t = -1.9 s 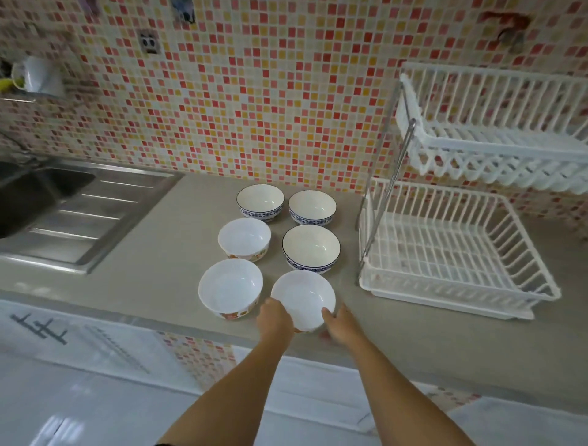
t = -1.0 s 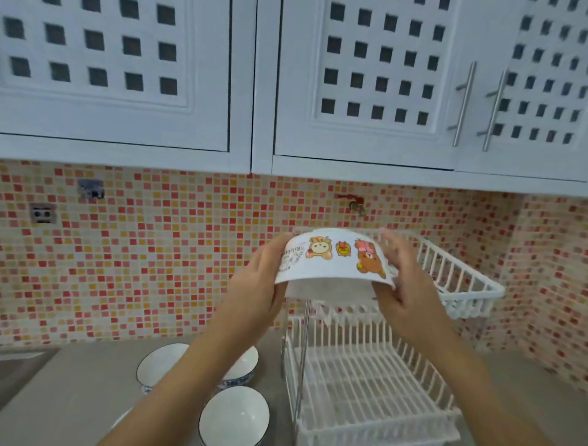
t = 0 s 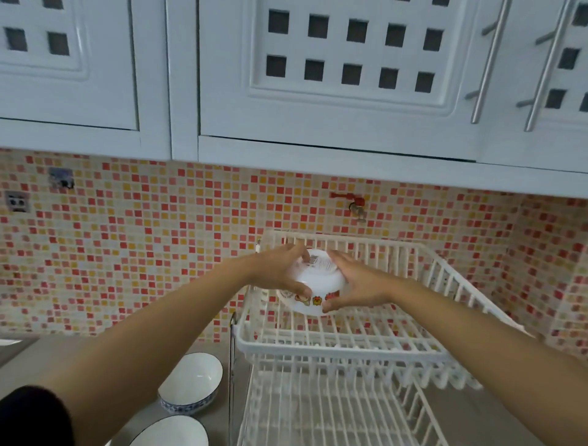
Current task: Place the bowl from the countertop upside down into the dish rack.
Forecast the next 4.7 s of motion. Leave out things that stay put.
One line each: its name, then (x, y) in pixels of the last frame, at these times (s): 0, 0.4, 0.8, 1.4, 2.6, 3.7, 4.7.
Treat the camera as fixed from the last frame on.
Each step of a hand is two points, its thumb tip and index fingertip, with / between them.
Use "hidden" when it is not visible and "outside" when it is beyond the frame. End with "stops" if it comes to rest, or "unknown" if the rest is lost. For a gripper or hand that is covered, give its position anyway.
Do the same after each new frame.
white bowl with bear cartoons: (313, 282) (308, 291) (309, 291) (303, 302) stops
white bowl with orange cartoon print: outside outside outside outside outside (315, 241) (295, 289)
left hand: (314, 293)/(310, 259) (309, 296)/(309, 261) (311, 282)/(311, 249) (66, 324)/(71, 302) outside (306, 249)/(302, 212) (279, 249)/(278, 218)
right hand: (319, 308)/(324, 246) (314, 310)/(318, 253) (320, 308)/(325, 250) (51, 321)/(96, 283) (24, 416)/(52, 376) (330, 273)/(341, 216) (288, 254)/(298, 221)

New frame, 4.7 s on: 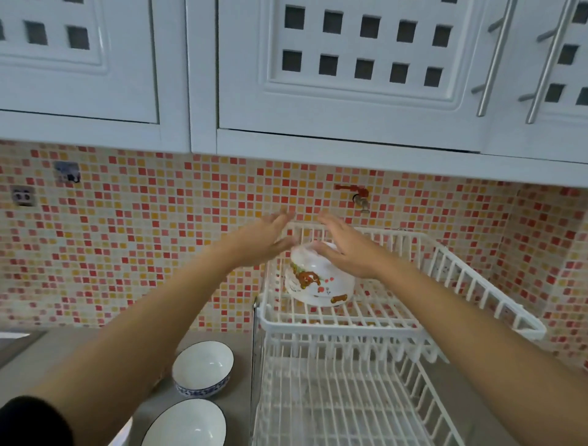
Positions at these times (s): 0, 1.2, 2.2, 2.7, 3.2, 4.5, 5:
white bowl with cartoons and lettering: (122, 434) outside (222, 225) (335, 235) (330, 263) (331, 277) (326, 280)
left hand: (294, 238)/(290, 209) outside (157, 204)/(176, 185) (320, 260)/(327, 194) (324, 298)/(328, 249) (322, 303)/(328, 249) (183, 232)/(184, 212)
right hand: (303, 243)/(310, 211) (123, 424)/(128, 408) (258, 231)/(250, 181) (372, 236)/(366, 199) (347, 291)/(345, 242) (349, 306)/(351, 247) (209, 232)/(231, 201)

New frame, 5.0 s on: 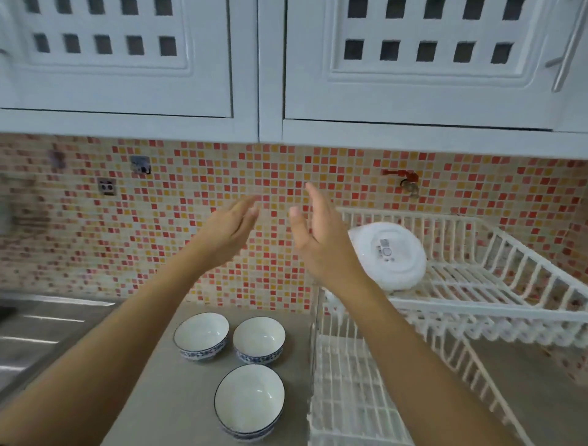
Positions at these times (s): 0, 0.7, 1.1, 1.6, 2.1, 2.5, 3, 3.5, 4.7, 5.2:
bowl with blue geometric band: (249, 400) (248, 400) (233, 376) (192, 253) (379, 186) (531, 210) (523, 222) (483, 266) (464, 268) (453, 272)
left hand: (255, 213)/(253, 196) (220, 399)/(207, 395) (194, 391)/(194, 378) (135, 257)/(143, 245) (311, 189)/(309, 179) (508, 157)/(498, 157) (520, 260)/(510, 199) (474, 300)/(476, 245) (489, 286)/(464, 243) (404, 189)/(378, 185)
right hand: (285, 211)/(299, 184) (272, 411)/(280, 407) (259, 393)/(263, 386) (243, 265)/(253, 248) (430, 195)/(432, 192) (581, 196)/(566, 165) (541, 232)/(547, 187) (519, 262)/(515, 238) (513, 267)/(517, 240) (428, 212)/(434, 187)

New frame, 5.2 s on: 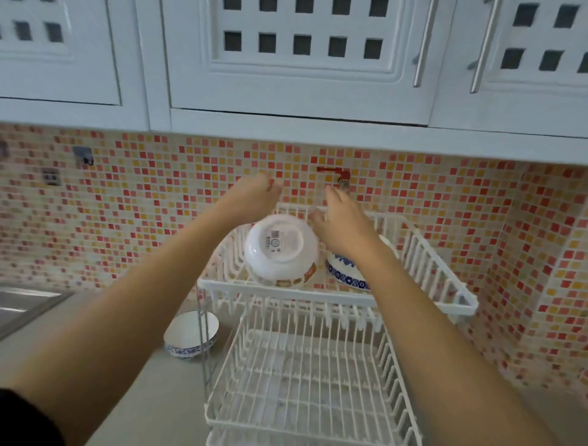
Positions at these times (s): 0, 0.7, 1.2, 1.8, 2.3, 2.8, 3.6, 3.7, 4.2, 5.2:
bowl with blue floral pattern: (103, 328) (103, 328) (129, 327) (78, 292) (66, 209) (278, 170) (380, 222) (378, 228) (371, 248) (361, 254)
left hand: (275, 180)/(264, 177) (84, 278)/(70, 283) (101, 330)/(94, 333) (45, 279)/(49, 281) (25, 189)/(46, 186) (244, 195)/(264, 120) (371, 246)/(379, 194) (370, 250)/(379, 202) (360, 274)/(367, 231) (297, 171)/(296, 154)
right hand: (301, 203)/(318, 181) (120, 308)/(147, 304) (128, 331)/(138, 349) (93, 306)/(106, 282) (89, 191)/(91, 167) (338, 203)/(312, 134) (397, 253)/(396, 193) (393, 257)/(392, 195) (386, 275)/(381, 230) (315, 184)/(322, 162)

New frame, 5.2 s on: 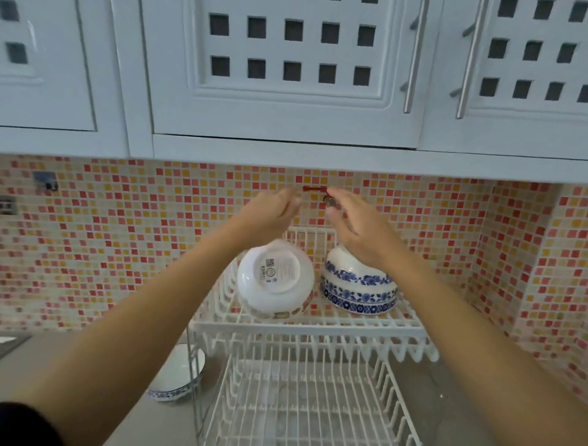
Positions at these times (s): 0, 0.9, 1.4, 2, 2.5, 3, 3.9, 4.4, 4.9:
bowl with blue floral pattern: (176, 372) (176, 372) (174, 375) (110, 291) (218, 178) (352, 240) (372, 281) (371, 279) (365, 280)
left hand: (296, 196)/(292, 178) (117, 346)/(115, 358) (129, 377)/(123, 381) (53, 266)/(65, 257) (127, 225)/(145, 139) (338, 278)/(342, 191) (379, 323)/(375, 241) (379, 322)/(369, 241) (297, 285)/(279, 231)
right hand: (316, 210)/(319, 186) (173, 355)/(200, 354) (174, 393)/(184, 393) (127, 288)/(140, 255) (226, 180)/(229, 134) (373, 232)/(380, 194) (387, 324)/(387, 238) (389, 324)/(392, 236) (373, 313)/(388, 235)

